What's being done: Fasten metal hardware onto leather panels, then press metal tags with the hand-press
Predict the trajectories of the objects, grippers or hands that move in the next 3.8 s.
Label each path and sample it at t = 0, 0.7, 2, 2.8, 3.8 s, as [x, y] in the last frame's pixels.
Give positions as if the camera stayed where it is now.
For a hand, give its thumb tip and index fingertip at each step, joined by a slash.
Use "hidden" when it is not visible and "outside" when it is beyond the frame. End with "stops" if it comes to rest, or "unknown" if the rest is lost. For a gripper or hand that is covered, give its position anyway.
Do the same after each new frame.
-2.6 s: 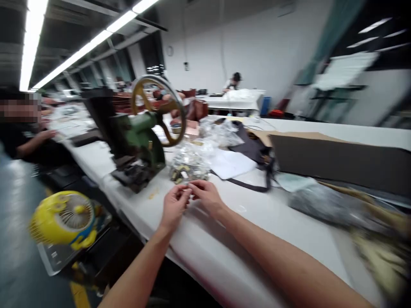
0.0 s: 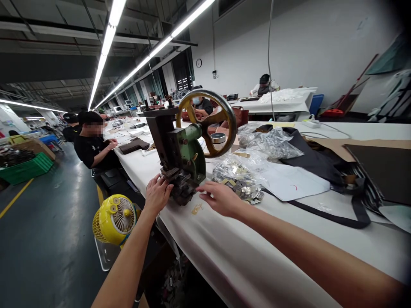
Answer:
left hand: [171, 185]/[172, 180] [175, 187]/[175, 175] [171, 189]/[168, 180] [164, 184]/[166, 188] [217, 200]/[215, 197]
right hand: [201, 195]/[195, 192] [179, 180]/[179, 176] unknown

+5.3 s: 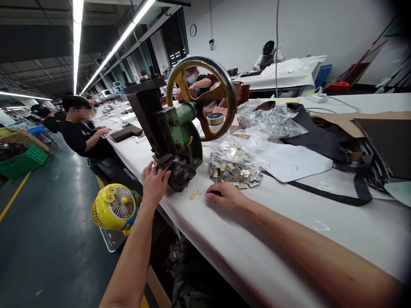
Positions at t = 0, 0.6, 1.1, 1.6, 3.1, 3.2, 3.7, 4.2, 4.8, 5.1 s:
small metal tag: hidden hidden hidden hidden hidden hidden hidden [218, 179] [162, 174] [166, 166]
left hand: [168, 172]/[169, 165] [169, 175]/[170, 164] [172, 173]/[170, 162] [170, 177]/[171, 164] [165, 171]/[163, 167] [164, 167]/[164, 168] [155, 189]/[157, 191] [201, 195]/[196, 185] [163, 178]/[163, 174] [165, 168]/[166, 167]
right hand: [207, 195]/[206, 198] [209, 196]/[207, 198] [208, 196]/[206, 198] [208, 194]/[205, 198] [203, 76]/[211, 58] [196, 79]/[203, 54] [217, 179]/[216, 179] [218, 180]/[216, 180] [210, 199]/[208, 202] [210, 197]/[208, 201]

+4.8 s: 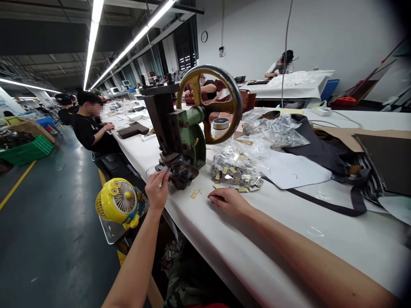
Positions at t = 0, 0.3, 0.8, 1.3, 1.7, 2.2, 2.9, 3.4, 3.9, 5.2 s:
small metal tag: [168, 171] [171, 165] hidden hidden hidden hidden [160, 177] [159, 177] [158, 176] hidden
small metal tag: [216, 188] [216, 188] [216, 188] [216, 188] [216, 188] [216, 188] [216, 188] [216, 188] [216, 188] [253, 184]
left hand: [168, 175]/[169, 171] [170, 167]/[172, 166] [170, 171]/[173, 165] [175, 171]/[175, 162] [170, 173]/[168, 165] [171, 173]/[168, 165] [162, 172]/[164, 176] [170, 169]/[170, 168] [164, 171]/[164, 169] [278, 197]/[261, 174]
right hand: [212, 198]/[209, 201] [211, 197]/[209, 201] [212, 197]/[208, 201] [212, 199]/[208, 201] [219, 73]/[226, 75] [234, 104]/[233, 106] [208, 145]/[210, 127] [231, 194]/[227, 191] [230, 195]/[227, 192] unknown

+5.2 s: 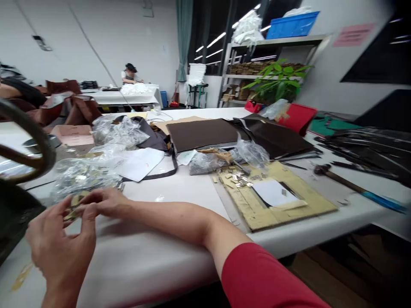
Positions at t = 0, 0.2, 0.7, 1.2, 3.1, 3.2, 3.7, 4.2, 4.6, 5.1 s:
small metal tag: [76, 205] [62, 224] outside outside hidden hidden hidden hidden hidden hidden
small metal tag: hidden hidden hidden hidden hidden hidden [40, 242] outside outside hidden
left hand: [100, 204]/[78, 190] [52, 231]/[60, 227] outside outside outside outside outside outside outside outside

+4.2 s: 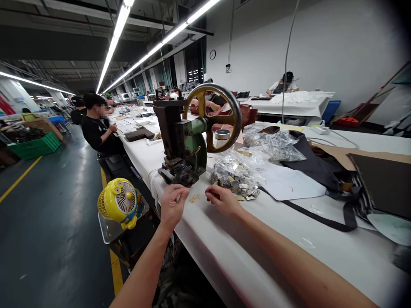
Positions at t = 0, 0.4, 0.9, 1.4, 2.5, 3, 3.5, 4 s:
small metal tag: [187, 190] [170, 171] hidden hidden hidden hidden hidden hidden
left hand: [187, 190]/[189, 189] [171, 173]/[171, 170] [173, 173]/[176, 168] [180, 179]/[177, 166] [173, 178]/[170, 168] [173, 167]/[173, 170] [160, 204]/[159, 206] [196, 201]/[199, 198]
right hand: [206, 194]/[205, 196] [206, 201]/[203, 202] [206, 200]/[203, 202] [206, 200]/[203, 202] [233, 137]/[229, 130] [215, 117]/[221, 97] [218, 191]/[219, 195] [201, 205]/[200, 203]

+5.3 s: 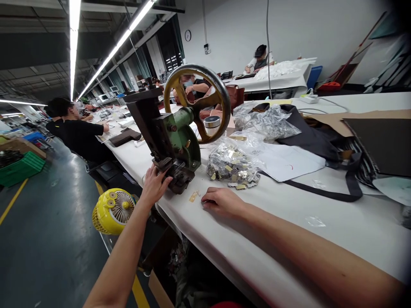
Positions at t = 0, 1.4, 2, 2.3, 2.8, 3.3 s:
left hand: [169, 176]/[169, 166] [167, 179]/[162, 170] [168, 179]/[162, 170] [164, 171]/[165, 173] [149, 196]/[150, 198] [165, 173]/[165, 173]
right hand: [205, 205]/[202, 204] [204, 76]/[213, 74] [221, 94]/[219, 100] [196, 95]/[201, 69] [212, 192]/[210, 192] [214, 197]/[211, 195]

